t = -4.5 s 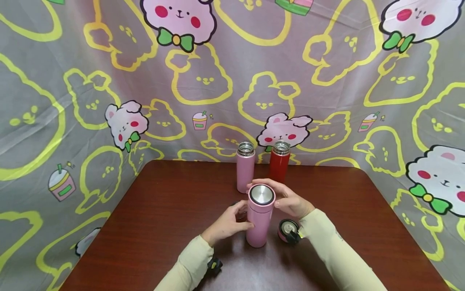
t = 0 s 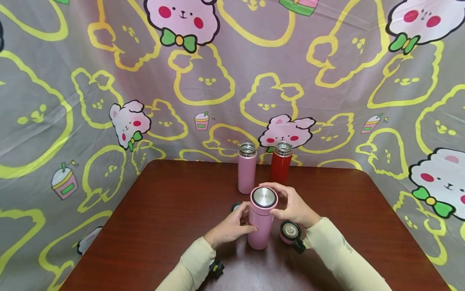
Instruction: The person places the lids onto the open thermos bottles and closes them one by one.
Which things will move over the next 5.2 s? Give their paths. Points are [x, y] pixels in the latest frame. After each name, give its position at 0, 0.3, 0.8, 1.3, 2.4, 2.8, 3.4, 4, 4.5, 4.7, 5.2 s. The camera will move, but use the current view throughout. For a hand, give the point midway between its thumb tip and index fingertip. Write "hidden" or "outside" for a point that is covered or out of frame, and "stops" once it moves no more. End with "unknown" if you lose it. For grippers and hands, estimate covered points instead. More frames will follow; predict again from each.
pink thermos bottle: [260, 230] [260, 229] [260, 229] [261, 231] [235, 206] [210, 182] [199, 179] stops
pink lid with steel top: [264, 200] [264, 200] [264, 200] [264, 202] [233, 168] [205, 151] [193, 154] stops
left hand: [259, 217] [259, 217] [259, 217] [263, 218] [237, 193] [211, 171] [198, 169] [197, 171] [197, 170] [197, 169] [192, 172]
right hand: [264, 199] [264, 199] [264, 199] [266, 199] [279, 204] [285, 210] [291, 215] stops

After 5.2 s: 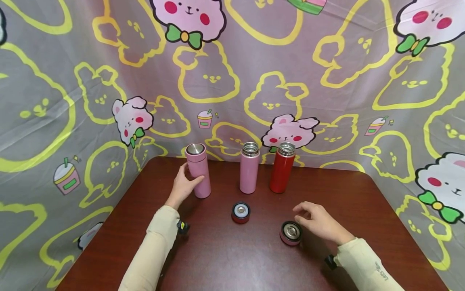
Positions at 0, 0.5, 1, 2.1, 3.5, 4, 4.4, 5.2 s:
red thermos bottle: [282, 169] [282, 169] [282, 169] [282, 169] [277, 189] [271, 205] [266, 213] [264, 215]
red lid with steel top: [240, 212] [240, 212] [240, 212] [242, 212] [230, 211] [225, 204] [225, 199] [228, 191]
left hand: [195, 170] [201, 195] [233, 204] [246, 213] [233, 211] [228, 203] [228, 200] [230, 190]
right hand: [294, 216] [296, 190] [289, 168] [283, 159] [276, 180] [270, 196] [264, 205] [263, 207]

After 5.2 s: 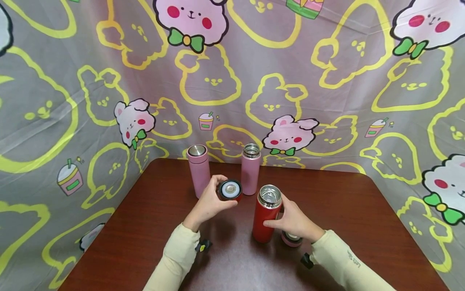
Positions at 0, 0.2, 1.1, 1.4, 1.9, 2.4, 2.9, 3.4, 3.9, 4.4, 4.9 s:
red lid with steel top: [230, 191] [230, 188] [237, 186] [238, 186] [243, 187] [248, 187] [259, 188] [265, 188] [268, 189] stops
left hand: [231, 191] [232, 188] [240, 186] [241, 185] [246, 187] [250, 185] [260, 187] [266, 187] [270, 187] stops

